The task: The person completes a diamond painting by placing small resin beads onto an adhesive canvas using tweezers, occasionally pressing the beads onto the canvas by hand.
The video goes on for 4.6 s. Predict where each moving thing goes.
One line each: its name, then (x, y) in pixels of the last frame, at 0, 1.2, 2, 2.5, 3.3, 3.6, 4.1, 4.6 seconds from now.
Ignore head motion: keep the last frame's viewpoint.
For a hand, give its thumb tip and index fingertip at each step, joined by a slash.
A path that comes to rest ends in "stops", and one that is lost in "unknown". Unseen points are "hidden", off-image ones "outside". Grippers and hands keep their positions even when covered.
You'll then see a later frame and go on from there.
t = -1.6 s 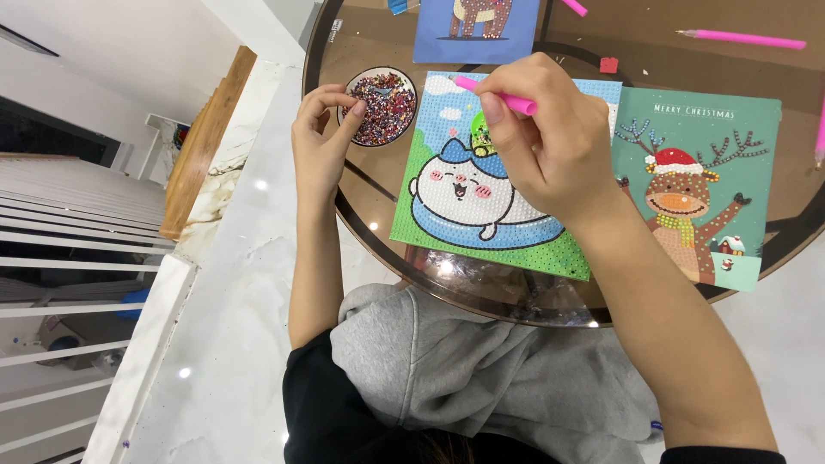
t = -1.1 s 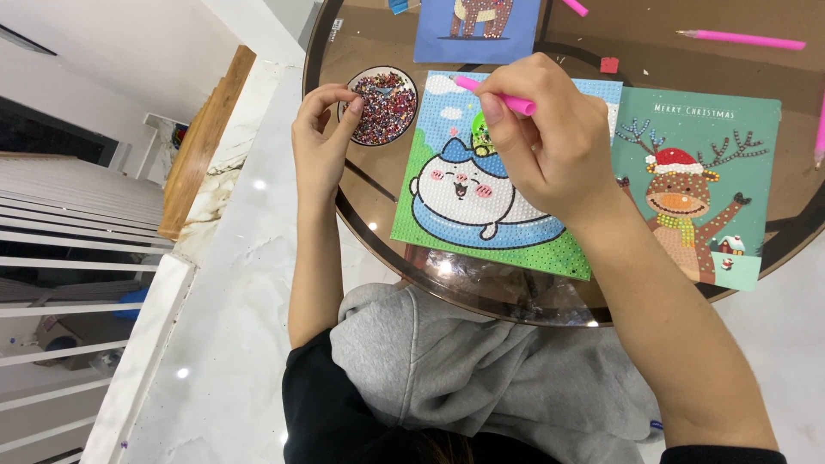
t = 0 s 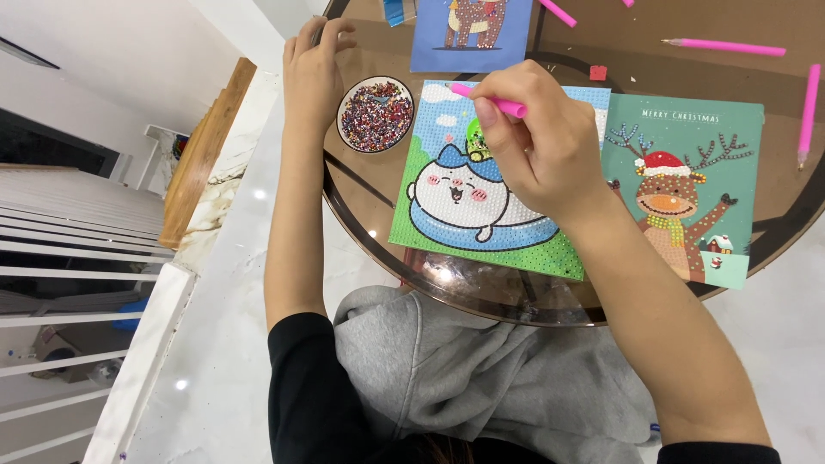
pink diamond painting pen: (486, 99) (484, 100) (463, 94) stops
left hand: (337, 52)/(348, 25) (339, 48)/(355, 28) (355, 106)/(314, 76) (348, 111)/(308, 86) (348, 116)/(327, 99) (346, 130)/(333, 121) (343, 138)/(333, 130) (343, 133)/(338, 125)
right hand: (479, 99)/(481, 97) (477, 101)/(475, 97) (464, 110)/(459, 96) stops

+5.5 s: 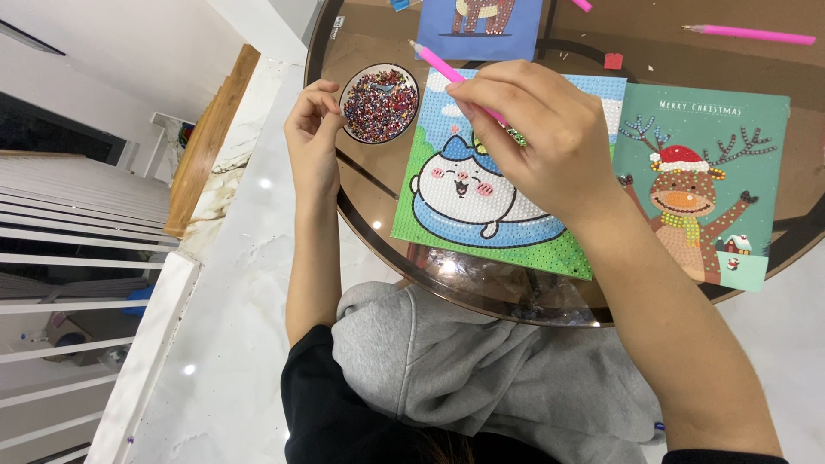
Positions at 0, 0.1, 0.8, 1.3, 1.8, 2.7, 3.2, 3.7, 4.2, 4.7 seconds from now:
pink diamond painting pen: (464, 85) (461, 84) (435, 135) (415, 153) (457, 165) (432, 210) (447, 191) (433, 224) (428, 216) (427, 230)
left hand: (343, 120)/(337, 116) (341, 116)/(340, 113) (372, 135)/(356, 107) (397, 176)/(374, 150) (390, 183)/(365, 174) (376, 188)/(347, 191) (383, 194)/(367, 208) (393, 212)/(366, 228) (388, 217)/(345, 239) (380, 238)/(346, 235)
right hand: (468, 101)/(457, 89) (468, 98)/(456, 89) (443, 152)/(428, 131) (424, 169)/(421, 160) (431, 203)/(424, 181) (407, 229)/(391, 211) (409, 218)/(406, 198) (401, 243)/(390, 225) (394, 247)/(383, 229) (409, 259)/(390, 241)

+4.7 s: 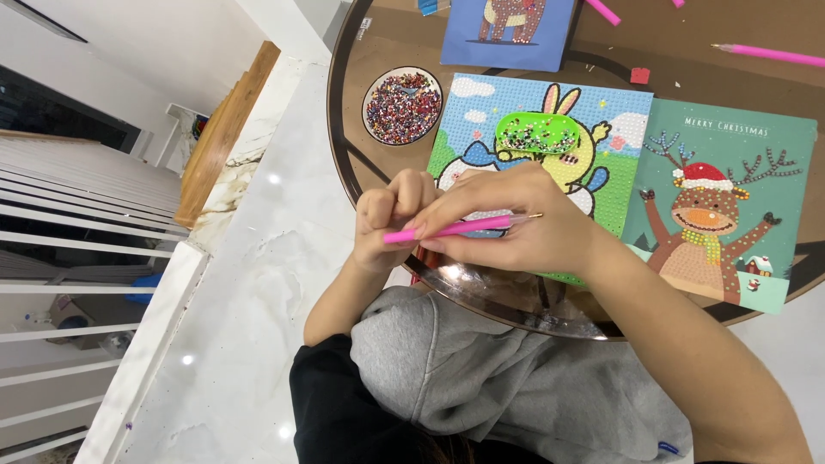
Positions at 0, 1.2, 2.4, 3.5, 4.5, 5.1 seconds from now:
pink diamond painting pen: (460, 227) (458, 224) (499, 180) outside (765, 262) (777, 247)
left hand: (409, 233)/(372, 228) (407, 226)/(373, 223) (412, 199)/(376, 222) (446, 195)/(443, 180) (465, 280)/(472, 195) (463, 284)/(471, 196)
right hand: (439, 255)/(423, 236) (432, 246)/(415, 226) (459, 183)/(458, 167) (756, 116)/(775, 75) (670, 307)/(754, 259) (676, 294)/(770, 204)

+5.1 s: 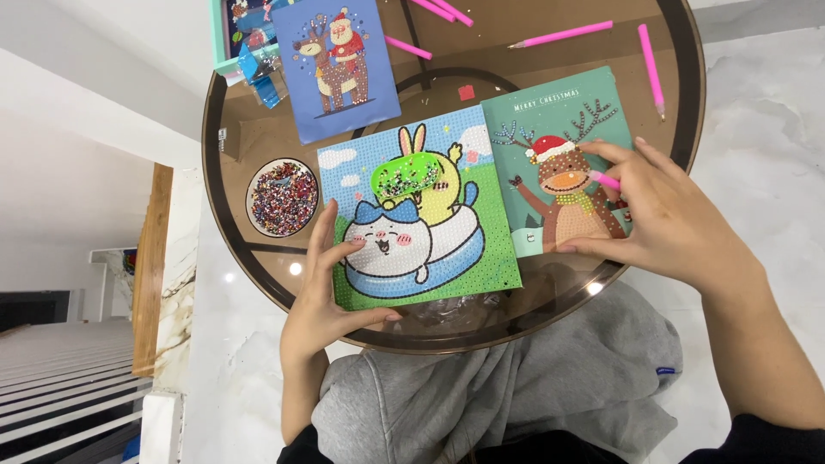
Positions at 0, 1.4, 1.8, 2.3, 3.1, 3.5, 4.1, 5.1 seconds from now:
pink diamond painting pen: (614, 184) (392, 132) (395, 153) (393, 157) (390, 162) stops
left hand: (399, 321)/(366, 244) (350, 276)/(348, 225) (321, 283)/(340, 221) (329, 280)/(334, 213) (357, 305)/(354, 218) (380, 289)/(369, 222) (385, 282)/(365, 224) (438, 320)/(435, 252)
right hand: (566, 253)/(592, 153) (377, 144)/(384, 135) (373, 169)/(386, 158) (370, 175)/(382, 163) (370, 178)/(380, 165) (366, 181)/(378, 171) (365, 179)/(375, 169) (364, 173)/(373, 163)

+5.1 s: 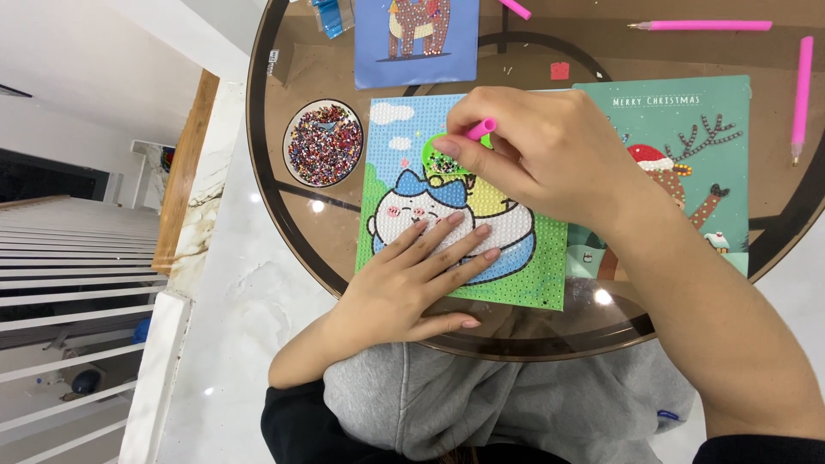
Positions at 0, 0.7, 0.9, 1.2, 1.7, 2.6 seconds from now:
left hand: (479, 323)/(495, 249) (479, 320)/(490, 249) (478, 318)/(484, 250) (478, 319)/(484, 251) (478, 315)/(469, 233) (478, 321)/(476, 235)

